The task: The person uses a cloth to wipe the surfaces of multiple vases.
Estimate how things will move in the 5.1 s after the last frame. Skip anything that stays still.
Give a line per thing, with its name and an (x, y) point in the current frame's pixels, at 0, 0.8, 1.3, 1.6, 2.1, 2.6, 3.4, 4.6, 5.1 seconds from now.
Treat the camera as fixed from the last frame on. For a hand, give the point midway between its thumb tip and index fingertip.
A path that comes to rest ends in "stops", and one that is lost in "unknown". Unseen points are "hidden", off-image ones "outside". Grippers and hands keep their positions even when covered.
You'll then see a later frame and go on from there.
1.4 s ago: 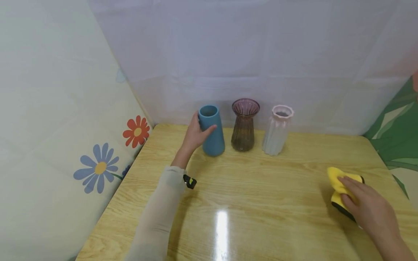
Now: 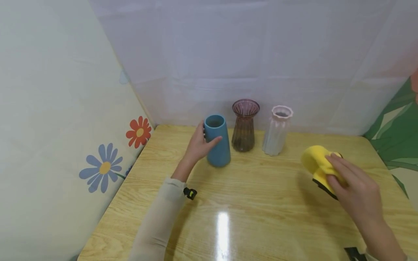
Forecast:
blue ceramic vase: (217, 141) (222, 147) (227, 153) (230, 156) (235, 161) (239, 164) stops
yellow cloth with black trim: (322, 168) (307, 159) (298, 156) (291, 154) (281, 153) (270, 158) (256, 168) (257, 178) (261, 180)
left hand: (209, 128) (213, 133) (219, 139) (222, 142) (228, 147) (233, 150) stops
right hand: (321, 165) (309, 156) (301, 152) (295, 150) (283, 150) (271, 155) (251, 167) (249, 184) (249, 191)

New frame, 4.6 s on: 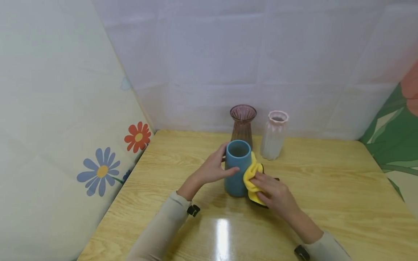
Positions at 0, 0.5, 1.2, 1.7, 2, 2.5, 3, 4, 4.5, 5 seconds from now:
yellow cloth with black trim: (254, 181) (258, 183) (271, 183) (267, 166) (260, 168) (255, 175) (256, 180) (261, 186) (265, 189) (269, 162)
right hand: (246, 186) (247, 194) (264, 178) (264, 161) (254, 164) (246, 172) (246, 178) (244, 193) (251, 192) (268, 155)

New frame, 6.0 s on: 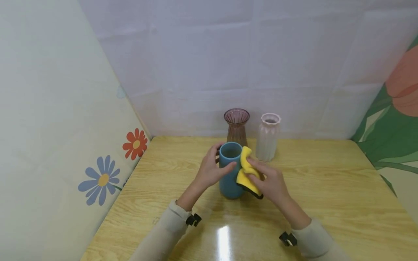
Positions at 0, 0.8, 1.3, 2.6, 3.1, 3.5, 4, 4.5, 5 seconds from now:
yellow cloth with black trim: (248, 173) (249, 180) (250, 184) (258, 162) (249, 164) (247, 168) (247, 171) (248, 176) (248, 179)
right hand: (241, 167) (239, 177) (239, 185) (255, 157) (243, 157) (240, 161) (240, 165) (240, 170) (239, 174)

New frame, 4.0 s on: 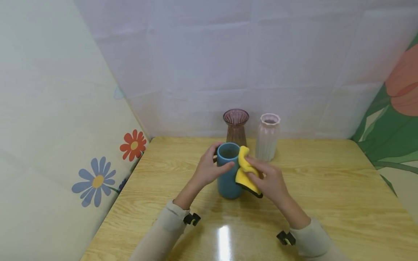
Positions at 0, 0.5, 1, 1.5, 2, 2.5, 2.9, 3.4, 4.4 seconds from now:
yellow cloth with black trim: (247, 173) (248, 177) (248, 181) (248, 183) (250, 186) (253, 187) (258, 187) (261, 169) (246, 173)
right hand: (240, 166) (239, 171) (239, 176) (240, 179) (239, 183) (239, 189) (240, 196) (259, 162) (238, 168)

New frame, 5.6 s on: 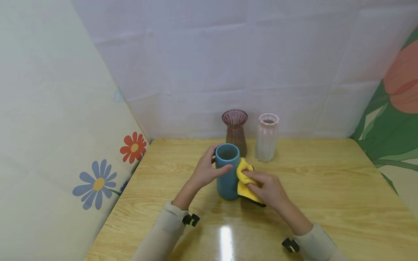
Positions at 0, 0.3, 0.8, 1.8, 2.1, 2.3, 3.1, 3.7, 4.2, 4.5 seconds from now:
yellow cloth with black trim: (247, 181) (248, 184) (250, 188) (256, 189) (255, 190) (258, 184) (247, 170) (244, 175) (245, 180) (246, 183)
right hand: (238, 179) (238, 182) (238, 187) (237, 197) (241, 192) (250, 177) (240, 165) (236, 171) (236, 176) (236, 180)

